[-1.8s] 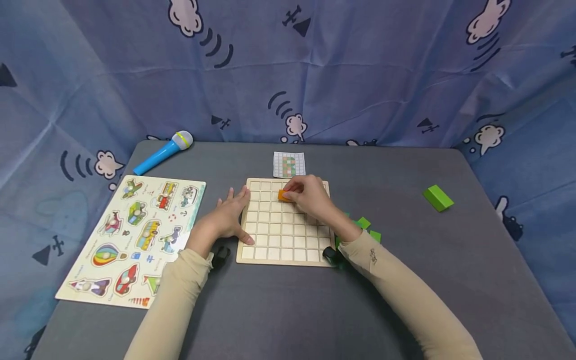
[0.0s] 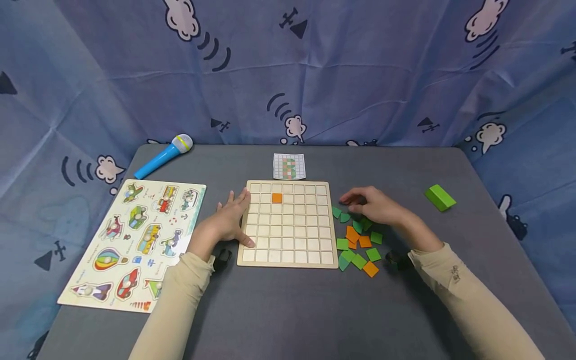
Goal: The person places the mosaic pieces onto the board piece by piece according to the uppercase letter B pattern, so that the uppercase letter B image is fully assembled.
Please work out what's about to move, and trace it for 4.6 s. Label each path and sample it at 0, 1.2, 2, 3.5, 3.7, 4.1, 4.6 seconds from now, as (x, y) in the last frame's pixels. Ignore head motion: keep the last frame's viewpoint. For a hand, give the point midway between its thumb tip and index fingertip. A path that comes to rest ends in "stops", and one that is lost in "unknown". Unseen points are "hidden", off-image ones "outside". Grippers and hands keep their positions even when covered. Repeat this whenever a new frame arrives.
light green square tile: (365, 224) (364, 224) (335, 196) (288, 198) stops
right hand: (353, 205) (372, 225) (346, 194) (300, 195) (300, 196) (311, 203) (338, 210)

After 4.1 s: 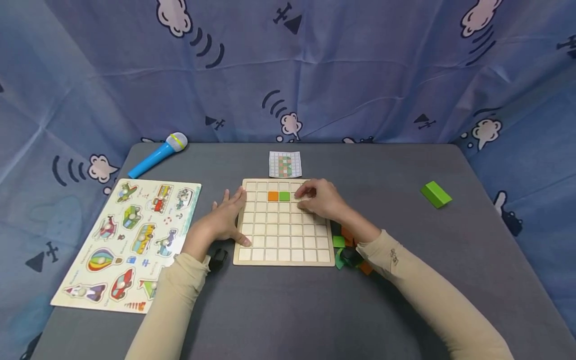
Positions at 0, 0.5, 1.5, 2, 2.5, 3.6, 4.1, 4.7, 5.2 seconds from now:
dark green quarter-circle tile: (332, 210) (332, 210) (330, 210) (322, 196) (313, 198) (295, 197) stops
right hand: (307, 201) (334, 208) (343, 213) (334, 200) (321, 201) (305, 195) (306, 194) (325, 196) (341, 208)

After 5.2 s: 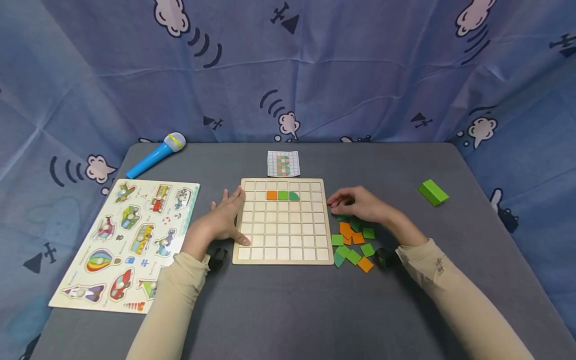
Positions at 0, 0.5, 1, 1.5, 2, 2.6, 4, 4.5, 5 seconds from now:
orange square tile: (347, 231) (347, 231) (344, 229) (344, 220) (327, 206) (296, 204) stops
right hand: (340, 207) (352, 230) (351, 230) (351, 222) (335, 207) (306, 203) (325, 208) (344, 218) (352, 228)

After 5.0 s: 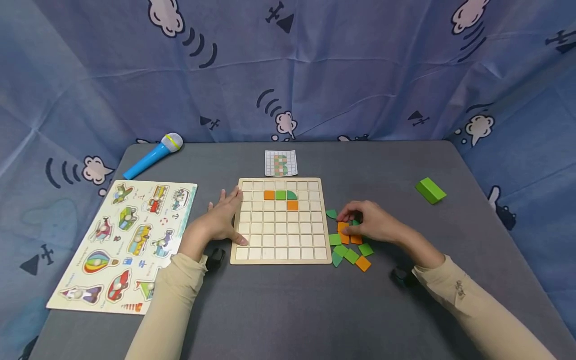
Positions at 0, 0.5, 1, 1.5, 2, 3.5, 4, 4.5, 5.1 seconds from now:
dark green quarter-circle tile: (332, 214) (332, 214) (332, 212) (328, 210) (315, 206) (292, 216) stops
right hand: (349, 227) (349, 227) (342, 213) (336, 211) (320, 208) (303, 213) (305, 212) (330, 212) (343, 221)

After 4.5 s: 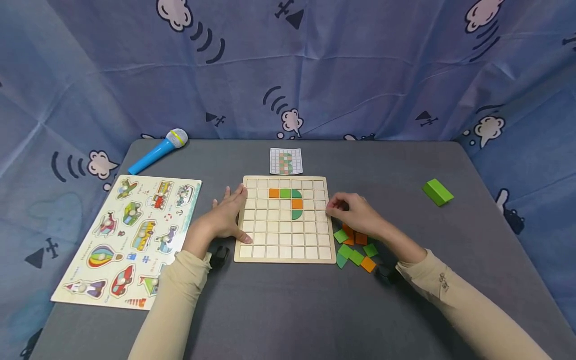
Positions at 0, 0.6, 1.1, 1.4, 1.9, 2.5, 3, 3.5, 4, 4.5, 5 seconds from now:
light green square tile: (341, 236) (341, 236) (341, 237) (340, 236) (313, 211) (290, 214) stops
right hand: (336, 212) (349, 221) (347, 235) (349, 237) (322, 213) (299, 216) (295, 218) (296, 216) (332, 208) (362, 214) (382, 236)

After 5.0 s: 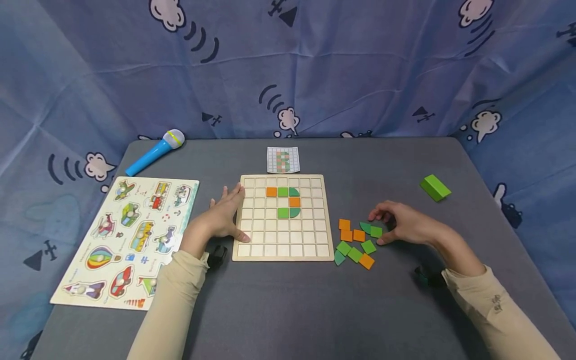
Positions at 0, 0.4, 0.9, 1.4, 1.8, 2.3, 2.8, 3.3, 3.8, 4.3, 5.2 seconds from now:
light green square tile: (376, 232) (376, 229) (346, 200) (294, 193) (273, 200) stops
orange square tile: (345, 224) (345, 224) (345, 224) (345, 224) (345, 224) (345, 224) (345, 224) (345, 224) (348, 228) (323, 207) (271, 211)
right hand: (380, 232) (383, 230) (357, 198) (305, 192) (285, 198) (283, 199) (306, 199) (333, 203) (349, 227) (329, 210) (283, 209)

